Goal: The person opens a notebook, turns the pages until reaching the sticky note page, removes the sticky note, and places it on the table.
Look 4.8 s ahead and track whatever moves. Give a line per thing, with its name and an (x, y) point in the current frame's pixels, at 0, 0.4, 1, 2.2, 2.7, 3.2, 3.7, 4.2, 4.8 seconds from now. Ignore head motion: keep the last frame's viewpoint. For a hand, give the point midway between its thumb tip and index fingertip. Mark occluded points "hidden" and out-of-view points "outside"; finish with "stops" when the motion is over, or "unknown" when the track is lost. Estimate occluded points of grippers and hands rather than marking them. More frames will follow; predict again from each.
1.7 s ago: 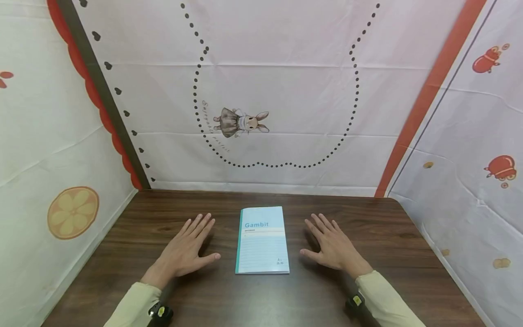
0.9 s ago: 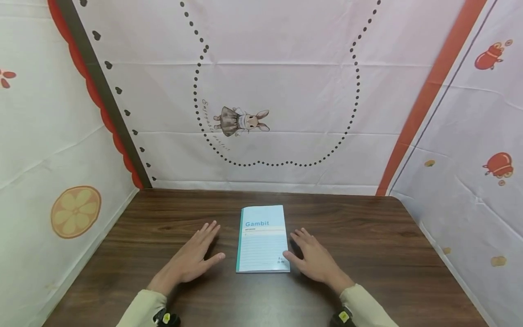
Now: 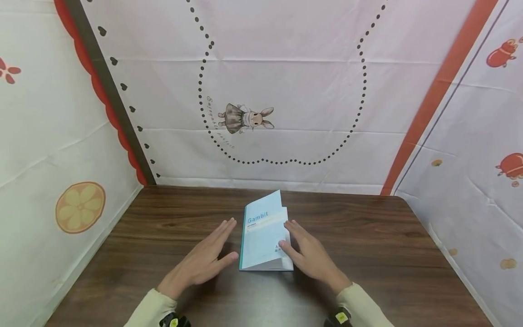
light blue notebook: (265, 237) (262, 236) (265, 233) (243, 235) stops
left hand: (232, 238) (240, 231) (259, 235) (205, 243) (205, 254) (205, 257) (205, 257) (205, 257) (208, 245)
right hand: (278, 234) (266, 234) (251, 239) (274, 251) (276, 256) stops

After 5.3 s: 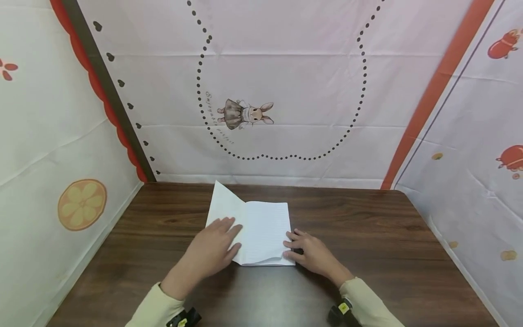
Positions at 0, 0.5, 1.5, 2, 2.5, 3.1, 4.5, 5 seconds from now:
left hand: (236, 237) (277, 255) (273, 243) (252, 235) (225, 240) (208, 248) (212, 255) (212, 256)

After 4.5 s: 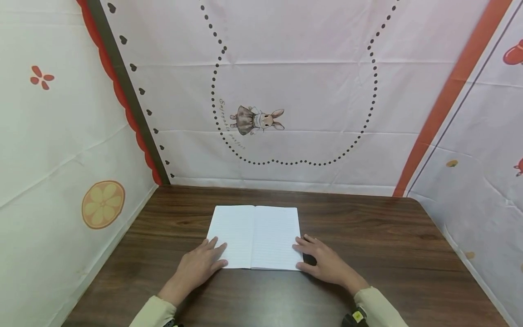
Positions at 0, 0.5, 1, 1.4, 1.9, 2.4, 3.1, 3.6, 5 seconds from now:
light blue notebook: (253, 237) (254, 237) (254, 236) (253, 237) (253, 235) (253, 226) (253, 232) (253, 232) (256, 227)
left hand: (222, 256) (222, 256) (222, 256) (223, 254) (230, 239) (269, 248) (292, 264) (290, 263) (266, 231)

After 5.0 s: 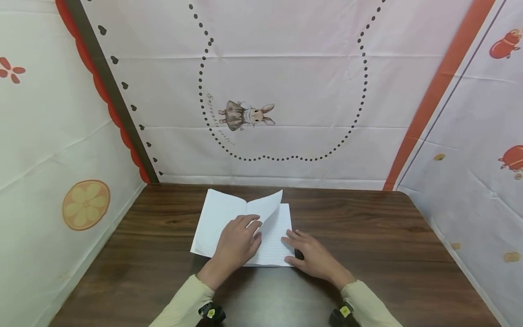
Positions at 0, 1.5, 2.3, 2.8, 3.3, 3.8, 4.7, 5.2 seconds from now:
left hand: (257, 229) (208, 236) (193, 250) (195, 254) (205, 243) (212, 250) stops

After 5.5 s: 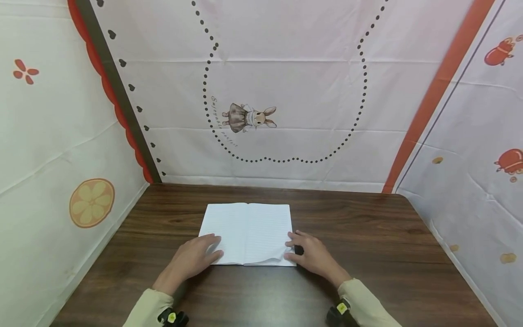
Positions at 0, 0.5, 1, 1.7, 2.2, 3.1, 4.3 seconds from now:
left hand: (217, 247) (259, 244) (283, 261) (277, 251) (268, 238) (222, 230) (197, 246)
right hand: (282, 252) (282, 251) (282, 252) (281, 251) (283, 241) (280, 250) (280, 251)

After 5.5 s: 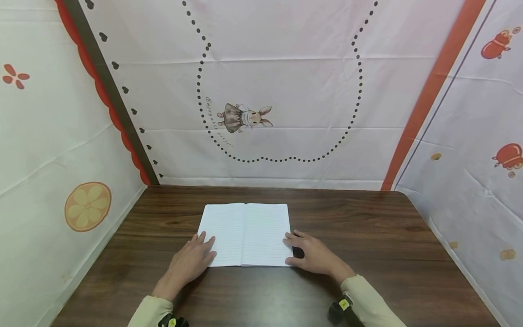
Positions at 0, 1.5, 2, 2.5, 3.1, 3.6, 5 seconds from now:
left hand: (210, 248) (278, 259) (277, 253) (270, 237) (240, 227) (216, 230) (196, 248)

